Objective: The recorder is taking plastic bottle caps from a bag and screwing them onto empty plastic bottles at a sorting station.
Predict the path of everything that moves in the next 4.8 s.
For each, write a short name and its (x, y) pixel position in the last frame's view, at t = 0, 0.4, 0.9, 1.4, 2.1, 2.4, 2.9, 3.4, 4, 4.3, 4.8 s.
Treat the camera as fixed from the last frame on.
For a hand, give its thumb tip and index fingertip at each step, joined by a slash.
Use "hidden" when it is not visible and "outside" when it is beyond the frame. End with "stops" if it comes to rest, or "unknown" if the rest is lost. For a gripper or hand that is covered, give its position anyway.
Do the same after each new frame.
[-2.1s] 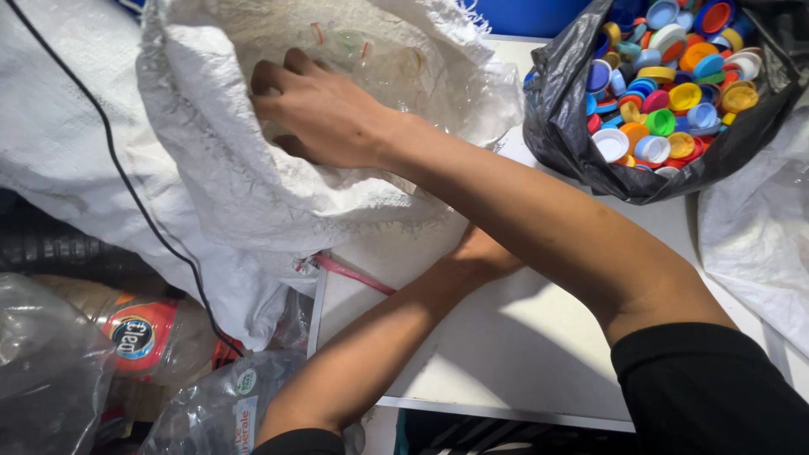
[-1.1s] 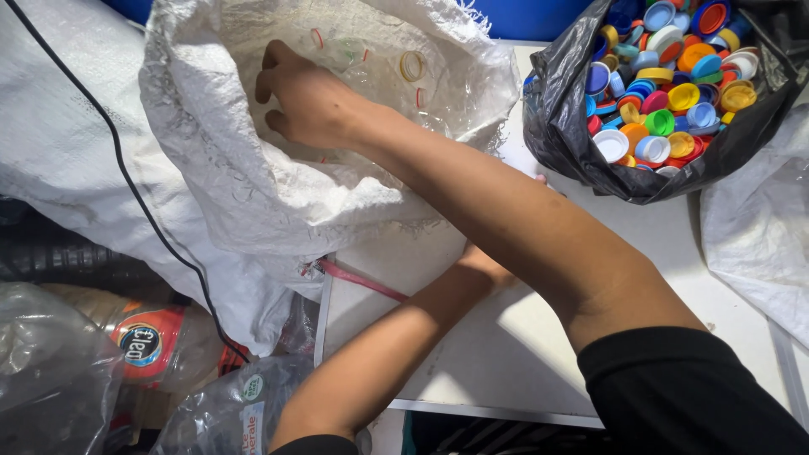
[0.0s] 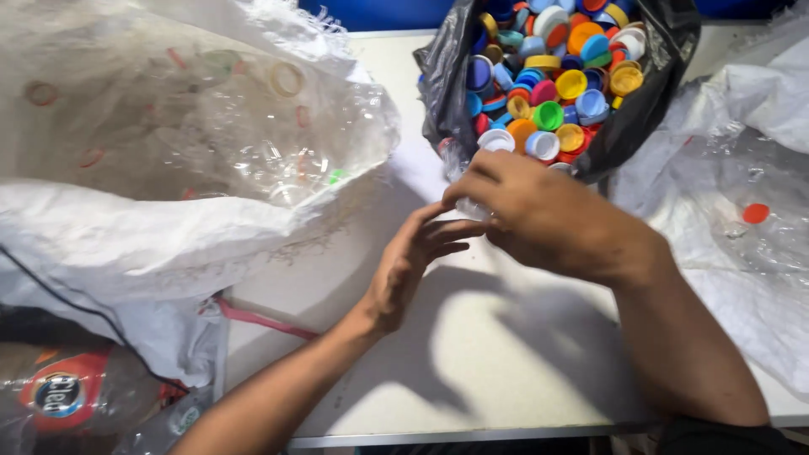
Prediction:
small clear bottle with red neck ring: (470, 192) (431, 250) (433, 264) (434, 266) (430, 264) (429, 266) (431, 268) (433, 268) (434, 270) (432, 271) (432, 282)
red bottle cap: hidden hidden hidden hidden hidden hidden hidden hidden (530, 95) (477, 129) (428, 235)
turquoise bottle cap: hidden hidden hidden hidden hidden (507, 103) (549, 64) (566, 58) (561, 65) stops
left hand: (400, 261)/(452, 202) (446, 248)/(445, 220) (446, 244)/(457, 241) (448, 248)/(456, 242) (448, 249)/(454, 246) (448, 251)/(454, 247) (452, 254)/(458, 249) (453, 255)/(458, 252) (454, 257)/(459, 252) (453, 258)/(458, 253) (449, 263)/(454, 270)
right hand: (483, 234)/(444, 191) (473, 343)/(442, 300) (562, 166)/(567, 116) (570, 118)/(578, 93) (519, 118)/(515, 93) (514, 108)/(516, 89) (552, 84)/(569, 70) (552, 80)/(558, 41) (532, 97)/(541, 90) (486, 133)/(482, 118) (448, 246)/(424, 224)

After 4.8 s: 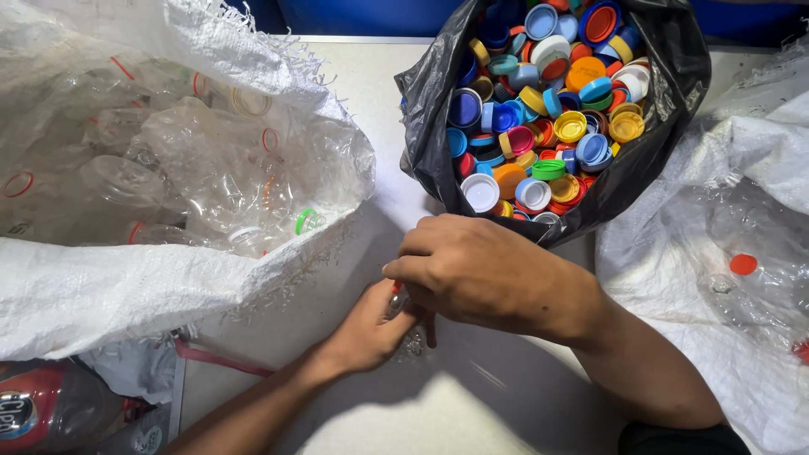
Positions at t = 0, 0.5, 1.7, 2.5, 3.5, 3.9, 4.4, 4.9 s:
small clear bottle with red neck ring: (406, 321) (412, 318) (413, 326) (419, 332) outside outside outside hidden
red bottle cap: (398, 286) (414, 275) hidden hidden outside outside (791, 262) (710, 248)
left hand: (425, 301)/(431, 307) (431, 301)/(435, 303) (432, 309)/(446, 305) (434, 323)/(438, 329) (428, 289)/(441, 271) (434, 289)/(442, 269) (448, 294)/(453, 273) (453, 308)/(454, 298)
right hand: (420, 299)/(394, 273) (430, 285)/(427, 271) (449, 290)/(401, 277) (413, 303)/(418, 288) outside outside (787, 280)/outside (736, 258)/(732, 247)

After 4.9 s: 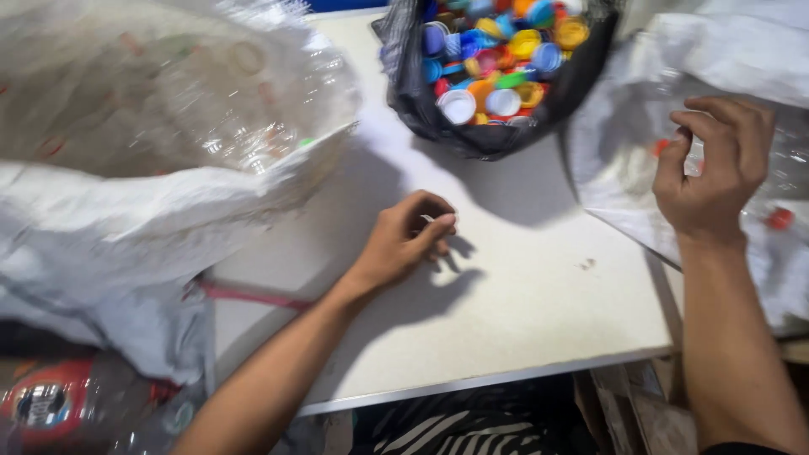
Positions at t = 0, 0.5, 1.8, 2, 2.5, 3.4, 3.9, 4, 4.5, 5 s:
clear bottle with yellow neck ring: hidden hidden (433, 229) (437, 238) (433, 241) (418, 235) stops
light blue bottle cap: hidden hidden hidden hidden hidden hidden hidden hidden (450, 36) (436, 135)
wide mustard yellow cap: hidden hidden hidden hidden hidden (459, 63) (497, 27) stops
left hand: (448, 220)/(449, 217) (446, 226)/(447, 224) (426, 213)/(451, 200) (429, 217)/(452, 210) (432, 219)/(457, 221) (418, 219)/(439, 218) stops
right hand: (685, 138)/(679, 126) (252, 87)/(225, 91) (484, 295)/(451, 281) (518, 236)/(509, 209) (503, 25)/(508, 1) (473, 43)/(454, 27) (512, 4)/outside (504, 18)/outside (448, 52)/(444, 23) (447, 146)/(423, 126)

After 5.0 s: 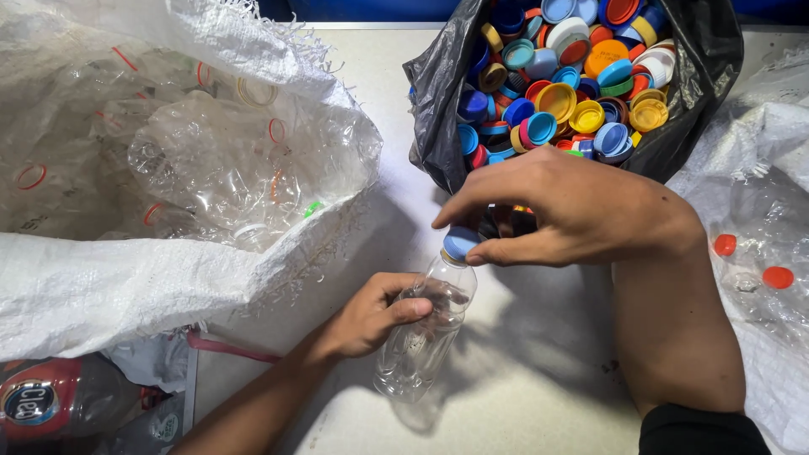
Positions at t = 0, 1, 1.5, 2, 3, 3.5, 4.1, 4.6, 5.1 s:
clear bottle with yellow neck ring: (425, 324) (432, 339) (428, 348) (427, 360) (432, 363) (429, 354) (421, 328) (423, 332) (424, 340)
light blue bottle cap: (461, 241) (478, 284) (397, 182) (414, 193) (448, 216) (479, 161) (521, 85) stops
navy blue bottle cap: (473, 105) (473, 105) (473, 105) (473, 105) (473, 105) (479, 110) (465, 257) (473, 269) (476, 274)
left hand: (428, 308)/(455, 299) (443, 333)/(456, 318) (441, 350)/(455, 331) (441, 374)/(443, 355) (440, 371)/(462, 347) (434, 358)/(457, 335) (425, 315)/(449, 302) (429, 322)/(451, 306) (436, 331)/(457, 314)
right hand: (473, 258)/(447, 224) (471, 278)/(483, 250) (443, 243)/(433, 205) (409, 248)/(406, 239) (456, 237)/(437, 203) (463, 127)/(477, 99) (478, 285)/(448, 251) (480, 293)/(454, 259) (463, 298)/(486, 263)

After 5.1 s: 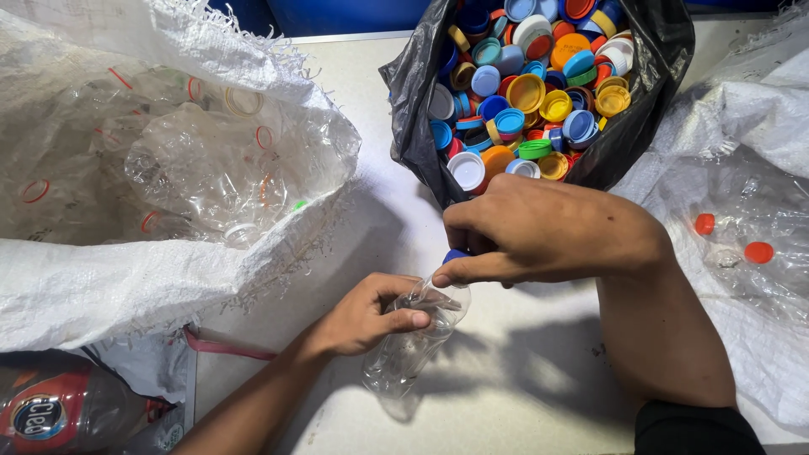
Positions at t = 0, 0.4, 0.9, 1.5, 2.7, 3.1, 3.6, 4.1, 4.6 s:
clear bottle with yellow neck ring: (415, 331) (415, 317) (414, 316) (413, 314) (413, 321) (411, 325) stops
navy blue bottle cap: (455, 260) (525, 58) (528, 59) hidden hidden hidden hidden hidden hidden
royal blue bottle cap: hidden hidden hidden hidden (434, 233) (447, 259) (445, 252) (446, 254) (441, 259)
wide mustard yellow cap: (526, 92) (526, 92) (526, 92) (513, 39) (481, 103) stops
left hand: (425, 321)/(446, 305) (419, 308)/(444, 295) (421, 306)/(447, 295) (418, 304)/(445, 293) (418, 310)/(443, 294) (421, 314)/(444, 298) stops
right hand: (442, 282)/(465, 250) (519, 113)/(537, 56) (496, 136)/(510, 110) (550, 67)/(550, 55) (455, 251)/(438, 209) (471, 275)/(449, 242) (458, 271)/(437, 240) (444, 270)/(460, 255) (454, 281)/(436, 253)

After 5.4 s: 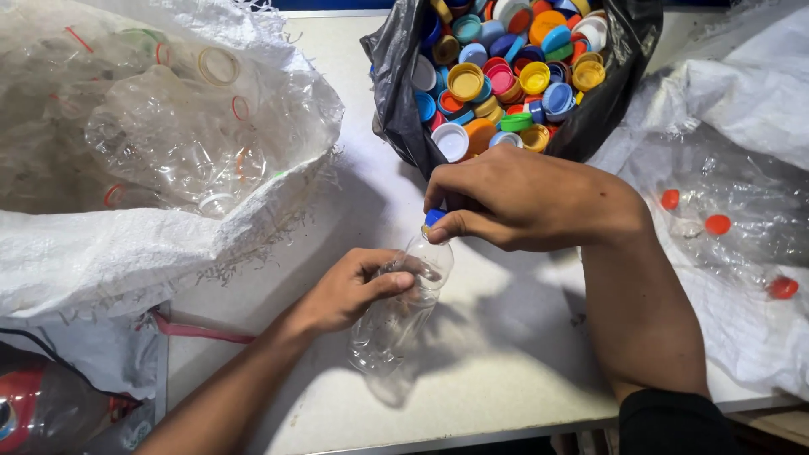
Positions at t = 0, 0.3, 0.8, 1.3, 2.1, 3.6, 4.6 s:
clear bottle with yellow neck ring: (401, 301) (408, 281) (516, 323) outside hidden hidden hidden
royal blue bottle cap: (435, 219) (399, 193) (471, 253) outside hidden hidden hidden
left hand: (409, 280)/(429, 277) (396, 261)/(421, 255) (467, 358)/(483, 294) (455, 312)/(464, 257) (443, 326)/(455, 280) (424, 300)/(412, 298) (425, 302)/(419, 298)
right hand: (432, 237)/(436, 215) (470, 282)/(459, 216) (536, 378)/(551, 302) outside (691, 217)/(760, 169) (197, 170)/(142, 92) (153, 98)/(37, 5)

